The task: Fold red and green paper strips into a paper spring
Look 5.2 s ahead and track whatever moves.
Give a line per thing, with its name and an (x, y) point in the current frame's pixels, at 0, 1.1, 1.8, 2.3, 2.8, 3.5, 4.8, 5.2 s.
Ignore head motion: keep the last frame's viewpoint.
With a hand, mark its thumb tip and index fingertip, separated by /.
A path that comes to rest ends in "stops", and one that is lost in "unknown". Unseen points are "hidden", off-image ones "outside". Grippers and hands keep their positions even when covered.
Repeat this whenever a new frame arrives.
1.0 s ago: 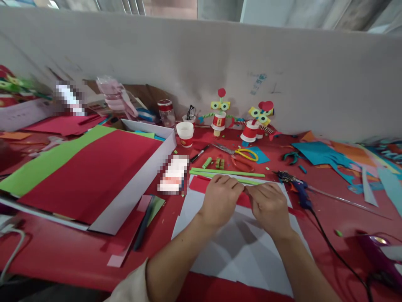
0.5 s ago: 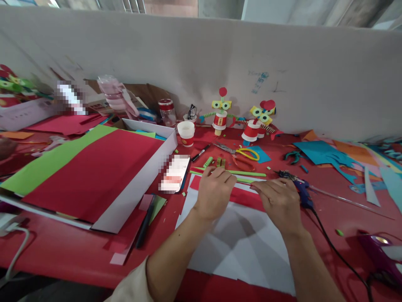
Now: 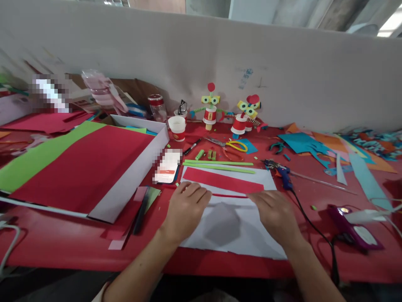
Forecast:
narrow folded red paper strip: (225, 195) (211, 205) (210, 209) (215, 207) (211, 209) (211, 209) (211, 209) (207, 191)
blue hot glue gun: (281, 171) (281, 171) (282, 173) (285, 158) (293, 189) (273, 214) (287, 179) (272, 171)
left hand: (206, 196)/(212, 196) (230, 206)/(243, 204) (230, 204)/(241, 200) (234, 204)/(238, 203) (234, 203)/(237, 204) (232, 203)/(236, 205) (234, 205)/(234, 209) (223, 187)/(227, 186)
right hand: (259, 199)/(248, 196) (265, 209)/(255, 202) (283, 187)/(281, 180) (277, 170)/(279, 168) (286, 199)/(283, 196) (273, 225)/(269, 214) (284, 185)/(283, 190) (267, 177)/(271, 171)

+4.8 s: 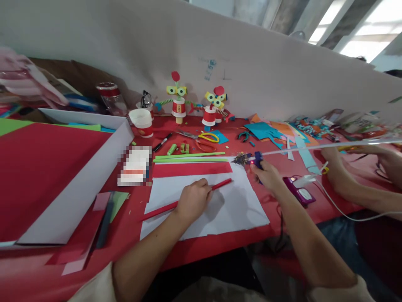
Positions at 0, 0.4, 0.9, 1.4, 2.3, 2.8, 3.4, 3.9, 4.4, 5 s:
narrow folded red paper strip: (188, 200) (182, 183) (181, 183) (192, 178) (203, 158) (202, 183) (205, 187) (201, 188) stops
blue hot glue gun: (252, 160) (240, 156) (244, 158) (244, 158) (244, 158) (244, 158) (249, 148) (239, 188) (225, 194) (233, 188)
left hand: (210, 191)/(210, 195) (198, 176)/(202, 175) (192, 178)/(201, 177) (201, 181)/(207, 186) (209, 178)/(204, 173) (196, 188)/(200, 187) (192, 196)/(196, 192) stops
right hand: (250, 166)/(250, 170) (237, 161)/(240, 155) (226, 167)/(228, 169) (216, 190)/(213, 193) (209, 188)/(208, 195) (240, 178)/(237, 173) (248, 156)/(248, 157) (233, 201)/(236, 190) (223, 204)/(224, 197) (231, 196)/(232, 188)

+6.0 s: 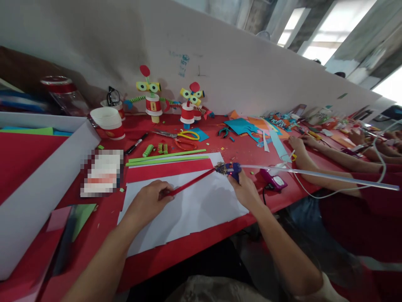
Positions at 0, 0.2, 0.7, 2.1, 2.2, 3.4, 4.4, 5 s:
narrow folded red paper strip: (183, 186) (184, 186) (184, 186) (202, 146) (200, 148) (184, 151) (194, 151) (194, 150)
blue hot glue gun: (231, 169) (237, 168) (232, 170) (223, 148) stops
left hand: (173, 196)/(174, 192) (172, 196)/(174, 192) (172, 196)/(174, 193) (171, 163)/(179, 163) (170, 164)/(177, 164) (157, 160)/(160, 162) (156, 164)/(163, 163) (146, 158)/(154, 157)
right hand: (231, 177)/(233, 171) (235, 175)/(238, 168) (232, 177)/(234, 172) (175, 161)/(176, 157) (177, 161)/(177, 157) (206, 141)/(210, 143) (199, 146)/(204, 148) (232, 134)/(232, 140)

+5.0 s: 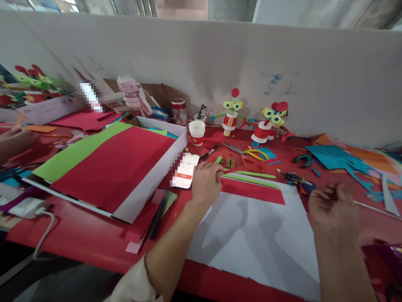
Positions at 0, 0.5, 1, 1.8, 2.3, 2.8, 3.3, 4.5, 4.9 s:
narrow folded red paper strip: (270, 180) (282, 182) (271, 178) (270, 177) (278, 174) (276, 181) (294, 195) (269, 178) (254, 180)
left hand: (220, 173)/(227, 174) (235, 186)/(242, 189) (221, 169)/(228, 170) (226, 176)/(234, 177) (229, 175)/(236, 177) (228, 179)/(236, 182) (236, 183)/(243, 184) (226, 175)/(230, 170) (224, 179)/(231, 172)
right hand: (332, 175)/(332, 185) (269, 181)/(272, 185) unknown

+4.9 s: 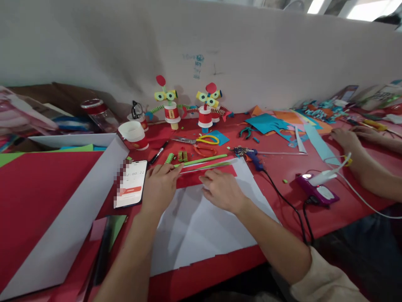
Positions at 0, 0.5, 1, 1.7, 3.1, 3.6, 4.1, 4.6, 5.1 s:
narrow folded red paper strip: (204, 165) (194, 171) stops
wide red paper strip: (193, 178) (199, 197) (206, 204) (204, 186) (191, 206) (201, 230) (191, 232) (198, 232) (195, 230)
left hand: (176, 176)/(182, 166) (167, 177)/(174, 170) (202, 199)/(207, 196) (194, 189)/(201, 185) unknown
right hand: (203, 190)/(201, 185) (219, 212)/(211, 214) (227, 201)/(216, 188) (219, 185)/(211, 187) (169, 264)/(166, 263) (224, 225)/(215, 219) (238, 223)/(223, 214) (239, 227)/(229, 223) (240, 217)/(242, 222)

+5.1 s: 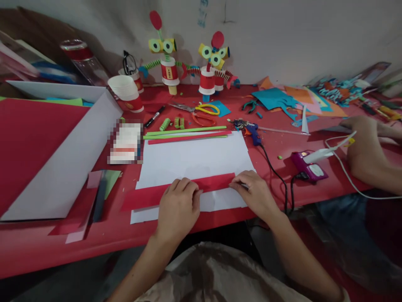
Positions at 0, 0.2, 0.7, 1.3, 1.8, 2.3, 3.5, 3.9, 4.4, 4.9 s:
left hand: (196, 191)/(197, 194) (196, 189)/(196, 194) (194, 188)/(194, 190) (195, 188)/(195, 185) (179, 193)/(177, 195) (156, 196)/(148, 203) (124, 211)/(138, 189) (124, 213)/(142, 188) (122, 213)/(139, 186) (123, 216)/(140, 187)
right hand: (230, 182)/(231, 187) (229, 181)/(232, 185) (228, 181)/(233, 183) (228, 194)/(213, 187) (206, 208)/(196, 190) (205, 208)/(196, 189) (211, 208)/(206, 185) (226, 192)/(223, 179) (224, 184)/(224, 174) (218, 198)/(213, 179)

